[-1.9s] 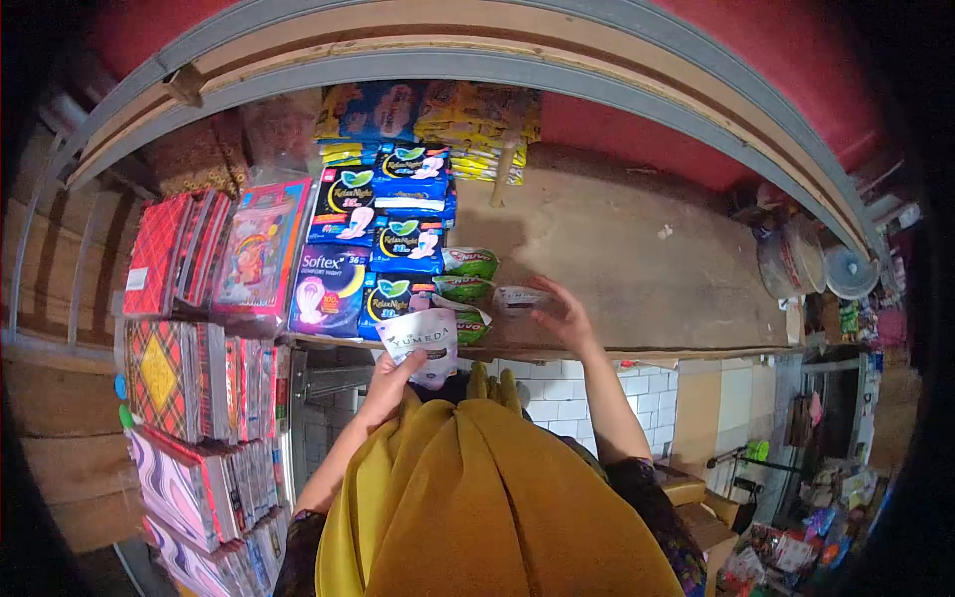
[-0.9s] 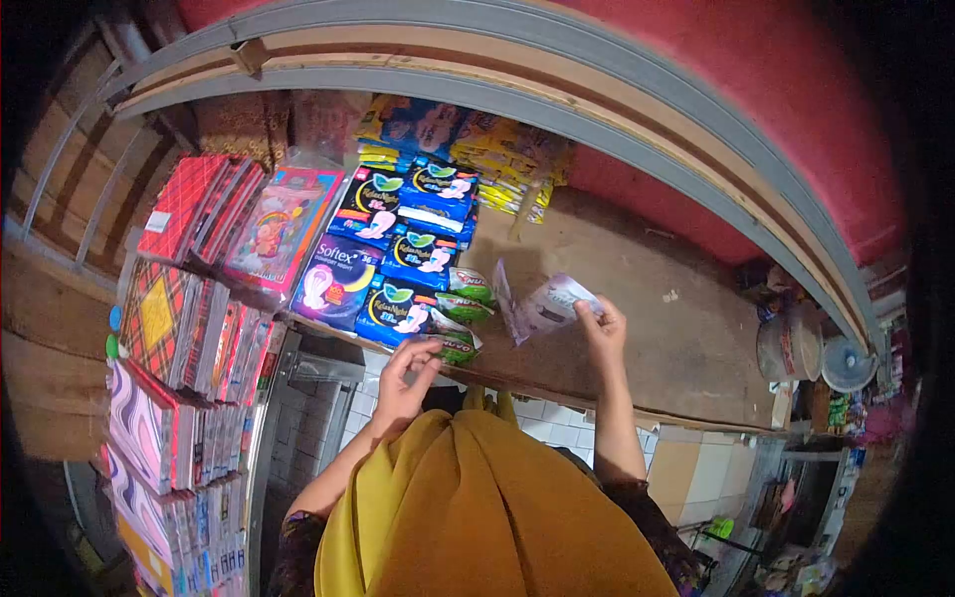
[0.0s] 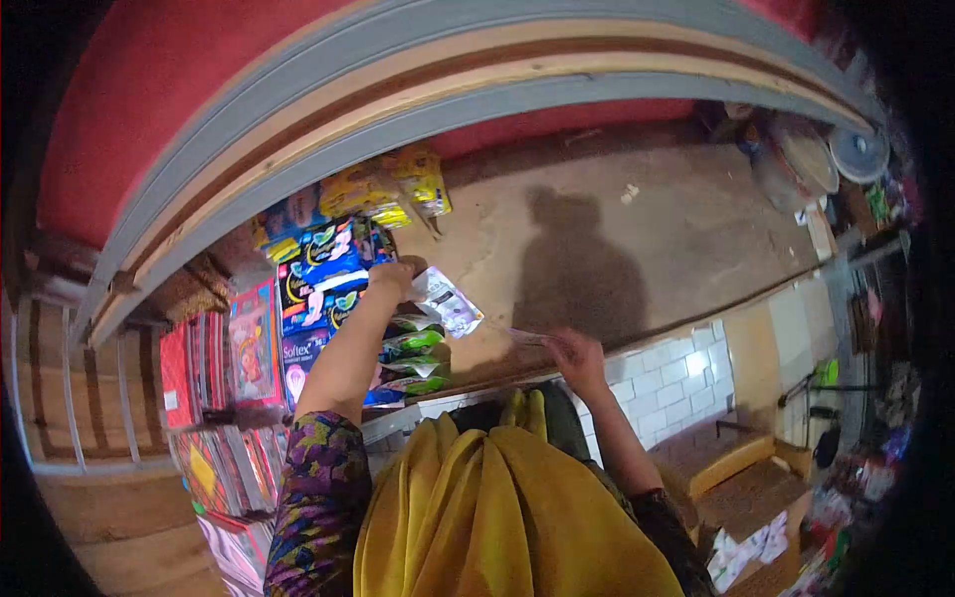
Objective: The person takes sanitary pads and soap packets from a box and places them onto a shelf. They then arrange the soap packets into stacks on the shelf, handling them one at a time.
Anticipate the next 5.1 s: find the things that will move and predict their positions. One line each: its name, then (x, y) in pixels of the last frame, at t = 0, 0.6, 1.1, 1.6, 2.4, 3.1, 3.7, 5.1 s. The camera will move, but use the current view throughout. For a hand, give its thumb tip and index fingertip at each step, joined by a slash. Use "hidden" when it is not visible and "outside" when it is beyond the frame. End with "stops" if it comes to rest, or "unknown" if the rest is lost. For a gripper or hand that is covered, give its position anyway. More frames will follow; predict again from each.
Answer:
white and lilac soap pouch: (448, 301) (471, 301) (484, 348) (470, 370) (460, 369) (451, 372) (445, 379) (545, 531)
white and lilac soap pouch: (525, 337) (546, 350) (562, 355) (530, 351) (457, 336) (448, 338) (441, 353) (565, 519)
left hand: (424, 302)/(406, 277) (435, 289)/(441, 263) (461, 326)/(477, 313) (454, 342)/(446, 336) (450, 348)/(444, 337) (454, 340)/(441, 335) (455, 345)/(441, 335) (662, 580)/(654, 577)
right hand: (547, 344)/(549, 336) (556, 350)/(556, 340) (580, 344)/(581, 341) (542, 307)/(541, 301) (459, 306)/(455, 301) (468, 305)/(461, 300) (469, 309)/(461, 302) (669, 596)/(670, 589)

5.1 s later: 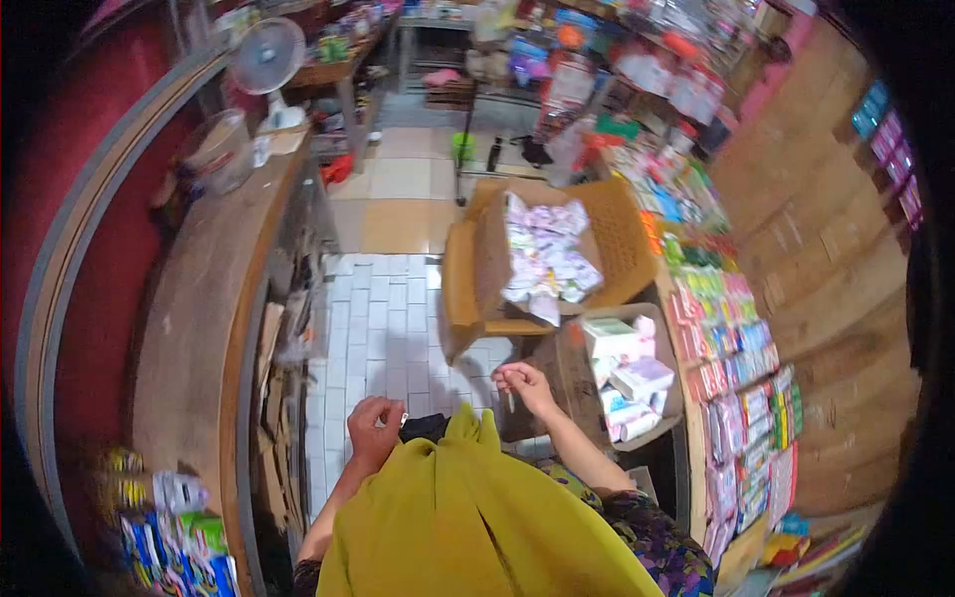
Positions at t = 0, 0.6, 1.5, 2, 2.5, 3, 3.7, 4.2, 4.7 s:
white and lilac soap pouch: hidden hidden hidden (563, 245) (520, 243) (484, 271) (439, 329) (302, 480) (249, 531)
white and lilac soap pouch: hidden hidden hidden hidden (599, 208) (560, 253) (569, 233) (307, 311) (179, 395)
left hand: (402, 404)/(396, 412) (450, 312)/(441, 316) (492, 242)/(490, 246) (508, 240)/(506, 235) (516, 261)/(506, 256) (494, 264)/(485, 265) (444, 325)/(440, 326) (295, 477)/(298, 475) (239, 531)/(242, 528)
right hand: (508, 372)/(501, 371) (519, 342)/(516, 339) (569, 253)/(571, 250) (559, 236)/(563, 235) (553, 210)/(543, 207) (558, 269)/(567, 267) (584, 231)/(584, 229) (323, 287)/(318, 280) (180, 365)/(177, 363)

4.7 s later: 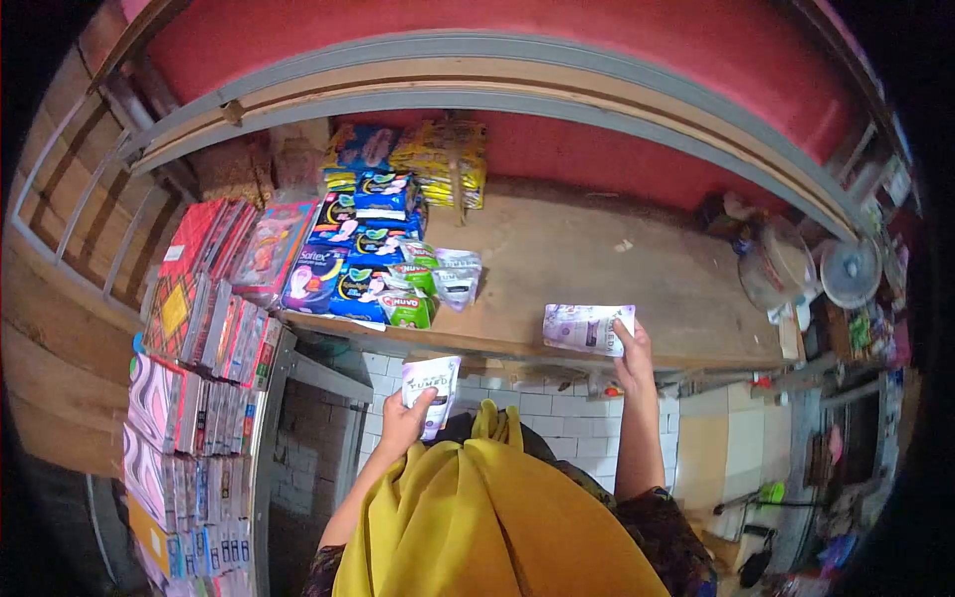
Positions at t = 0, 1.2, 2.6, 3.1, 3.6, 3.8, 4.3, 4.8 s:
white and lilac soap pouch: (430, 393) (363, 346) (460, 217) (464, 239) (467, 228) (467, 228) (467, 228) hidden
white and lilac soap pouch: (588, 328) (454, 245) (464, 249) (464, 249) (464, 249) (464, 249) (464, 249) hidden
left hand: (432, 392)/(434, 390) (360, 342)/(363, 342) (390, 326)/(397, 308) (368, 325)/(376, 310) (392, 324)/(403, 311) (430, 338)/(442, 326) (575, 516)/(587, 511) (630, 592)/(634, 590)
right hand: (616, 322)/(615, 311) (455, 245)/(457, 239) (460, 200)/(466, 198) (459, 226)/(459, 221) (501, 241)/(503, 224) (555, 311)/(561, 295) (631, 549)/(644, 540) outside

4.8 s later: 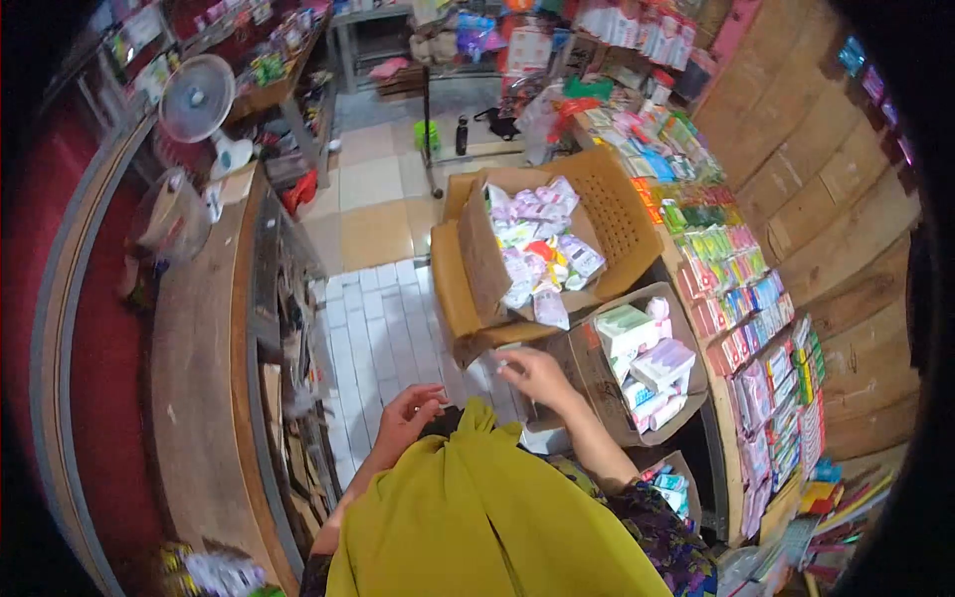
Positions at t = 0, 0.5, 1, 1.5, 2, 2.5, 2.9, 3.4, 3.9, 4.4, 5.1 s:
red and white soap pouch: (540, 252) (540, 252) (540, 252) (560, 209) (484, 240) (470, 255) (464, 262) (460, 266) (446, 298) (414, 377) outside
white and green soap pouch: (516, 236) (516, 236) (516, 236) (516, 236) (516, 236) (516, 236) (516, 236) (516, 236) (525, 233) (524, 199) (318, 523)
left hand: (435, 403)/(439, 390) (444, 315)/(448, 308) (474, 254)/(472, 254) (494, 242)/(492, 244) (484, 233)/(479, 242) (468, 246)/(462, 251) (462, 256)/(458, 260) (460, 259)/(457, 264) (444, 294)/(445, 299) (410, 381)/(411, 379) outside
right hand: (503, 371)/(498, 355) (526, 314)/(528, 303) (543, 244)/(548, 242) (562, 209)/(566, 207) (512, 249)/(504, 250) (536, 258)/(539, 251) (545, 255)/(544, 249) (525, 231)/(520, 226) (523, 247)/(519, 244) (541, 201)/(543, 201) (320, 515)/(311, 513)

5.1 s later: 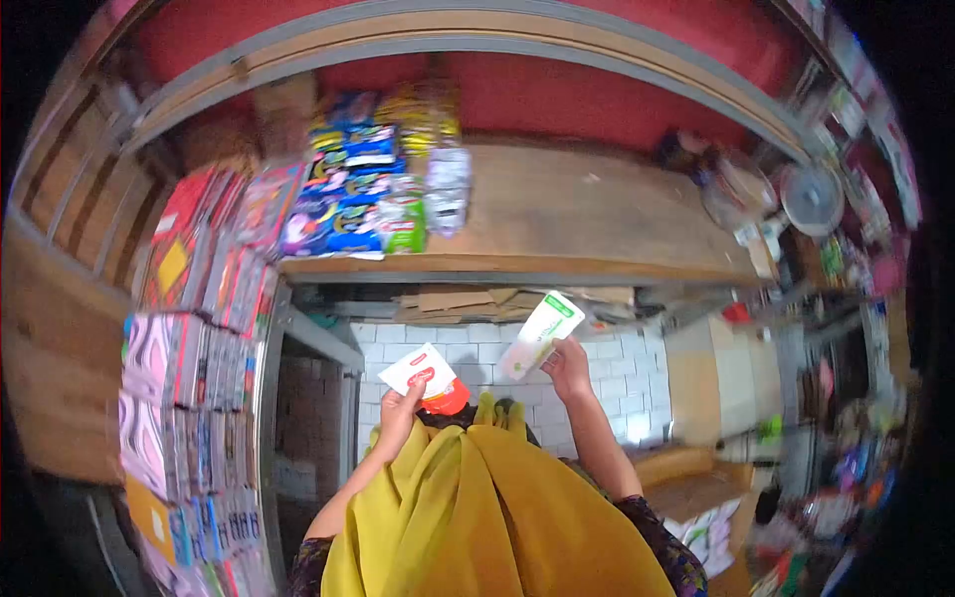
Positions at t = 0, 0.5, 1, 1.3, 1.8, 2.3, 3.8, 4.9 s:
red and white soap pouch: (425, 379) (444, 280) (453, 233) (455, 230) (460, 228) (453, 231) (452, 231) (444, 234)
white and green soap pouch: (540, 334) (497, 222) (456, 214) (459, 216) (462, 222) (454, 220) (451, 227) (447, 224)
left hand: (419, 381)/(425, 376) (443, 268)/(443, 263) (450, 221)/(449, 215) (439, 214)/(442, 206) (439, 210)/(446, 205) (450, 215)/(441, 211) (447, 217)/(437, 214) (430, 195)/(424, 191)
right hand: (556, 342)/(550, 330) (513, 229)/(510, 222) (472, 224)/(469, 223) (476, 229)/(475, 227) (475, 235)/(475, 229) (470, 230)/(469, 229) (467, 236)/(466, 232) (468, 222)/(470, 221)

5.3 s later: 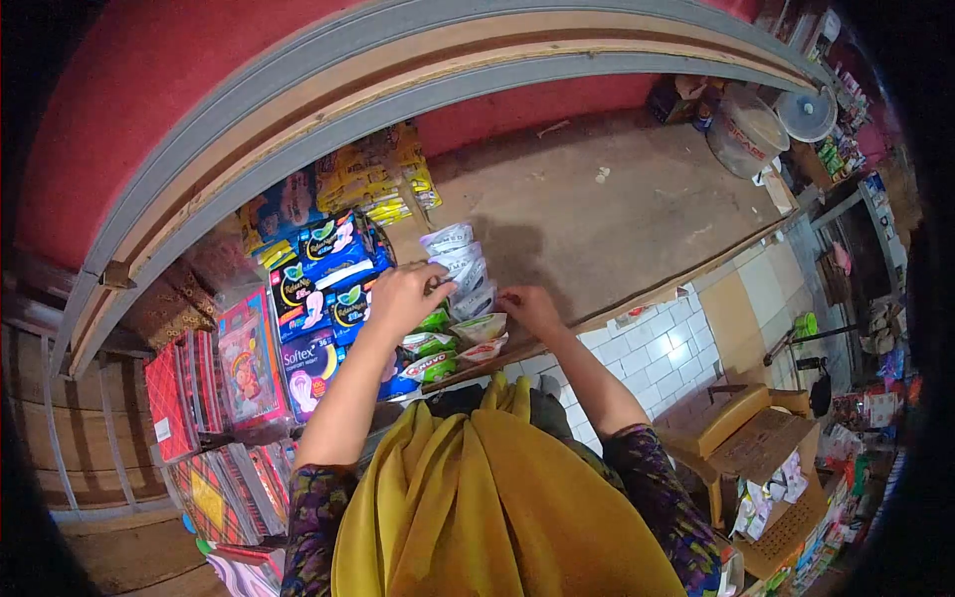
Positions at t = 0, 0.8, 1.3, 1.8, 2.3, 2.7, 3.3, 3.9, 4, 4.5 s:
left hand: (452, 287)/(439, 280) (447, 285)/(445, 274) (450, 289)/(447, 277) (447, 289)/(437, 286) (455, 307)/(453, 294) (458, 306)/(450, 303) (464, 307)/(460, 299) (430, 335)/(427, 321) (443, 358)/(439, 346) (699, 425)/(704, 418)
right hand: (501, 304)/(500, 296) (500, 310)/(499, 301) (500, 314)/(501, 304) (497, 315)/(497, 306) (510, 326)/(506, 315) (504, 329)/(507, 324) (506, 331)/(511, 323) (526, 335)/(523, 322) (549, 344)/(545, 327) (729, 429)/(735, 418)

